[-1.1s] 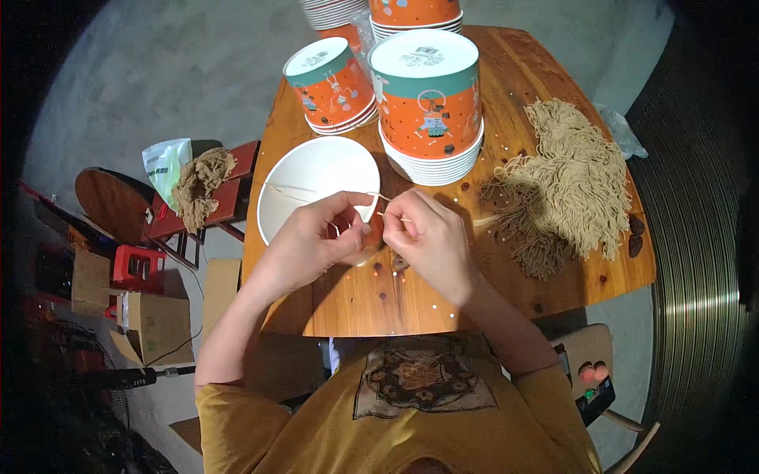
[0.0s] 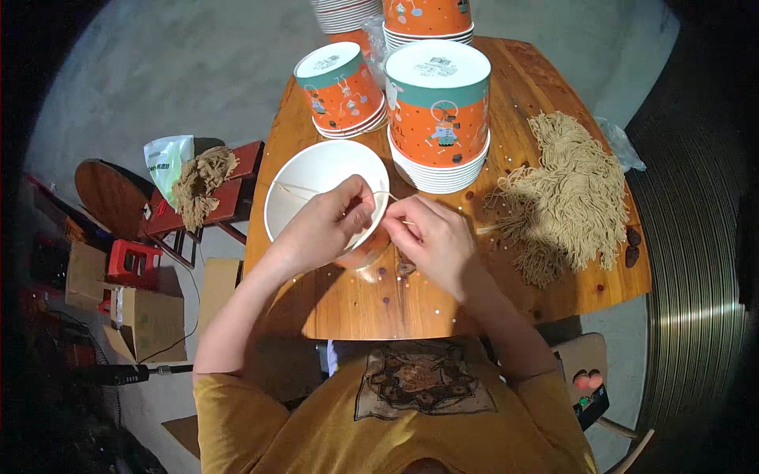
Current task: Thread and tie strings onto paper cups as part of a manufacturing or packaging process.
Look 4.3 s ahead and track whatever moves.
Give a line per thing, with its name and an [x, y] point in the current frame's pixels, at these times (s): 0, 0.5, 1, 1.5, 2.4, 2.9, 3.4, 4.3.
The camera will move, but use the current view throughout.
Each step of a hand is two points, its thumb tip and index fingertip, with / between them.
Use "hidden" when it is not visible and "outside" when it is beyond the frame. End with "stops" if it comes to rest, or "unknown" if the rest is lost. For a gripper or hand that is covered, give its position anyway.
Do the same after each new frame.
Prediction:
orange paper tub with white interior: [328, 201] [330, 207] [337, 208] [343, 210] stops
beige string: [382, 193] [388, 195] [391, 204] [402, 205] [411, 199] [400, 204] [412, 204] [403, 203]
left hand: [368, 208]/[364, 212] [380, 184]/[382, 191] [399, 206]/[399, 198] [400, 205]/[399, 206] [403, 200]/[407, 204] [403, 206]/[408, 204] [398, 217]/[402, 202] [383, 217]/[381, 199]
right hand: [392, 224]/[398, 220] [397, 214]/[405, 209] [383, 197]/[390, 196] [390, 194]/[398, 189] [416, 222]/[425, 206] [404, 227]/[413, 219] [430, 207]/[424, 200] [410, 216]/[418, 210]

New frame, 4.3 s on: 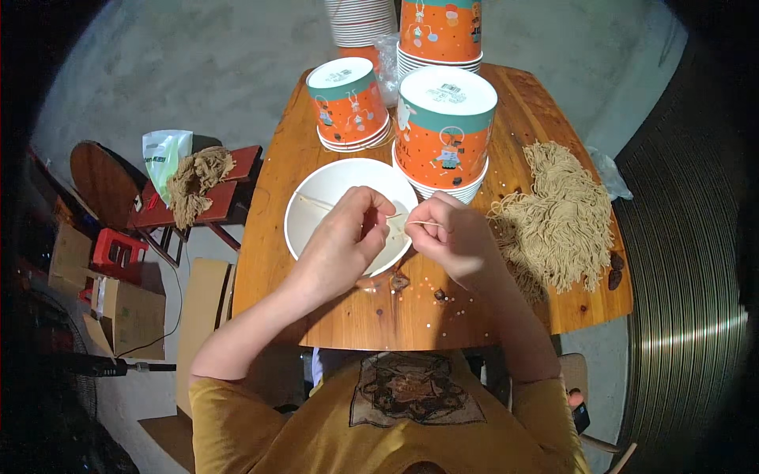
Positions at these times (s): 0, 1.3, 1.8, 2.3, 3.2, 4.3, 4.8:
beige string: [404, 219] [402, 224] [402, 224] [406, 223] [403, 218] [415, 229] [417, 232]
left hand: [385, 230]/[384, 213] [396, 233]/[389, 234] [395, 231]/[390, 228] [401, 234]/[393, 208] [402, 230]/[392, 202] [404, 232]/[404, 220] [404, 233]/[404, 221]
right hand: [411, 232]/[418, 226] [409, 233]/[416, 226] [410, 234]/[417, 226] [413, 232]/[421, 221] [425, 244]/[416, 226] [425, 228]/[423, 228] [436, 222]/[432, 232]

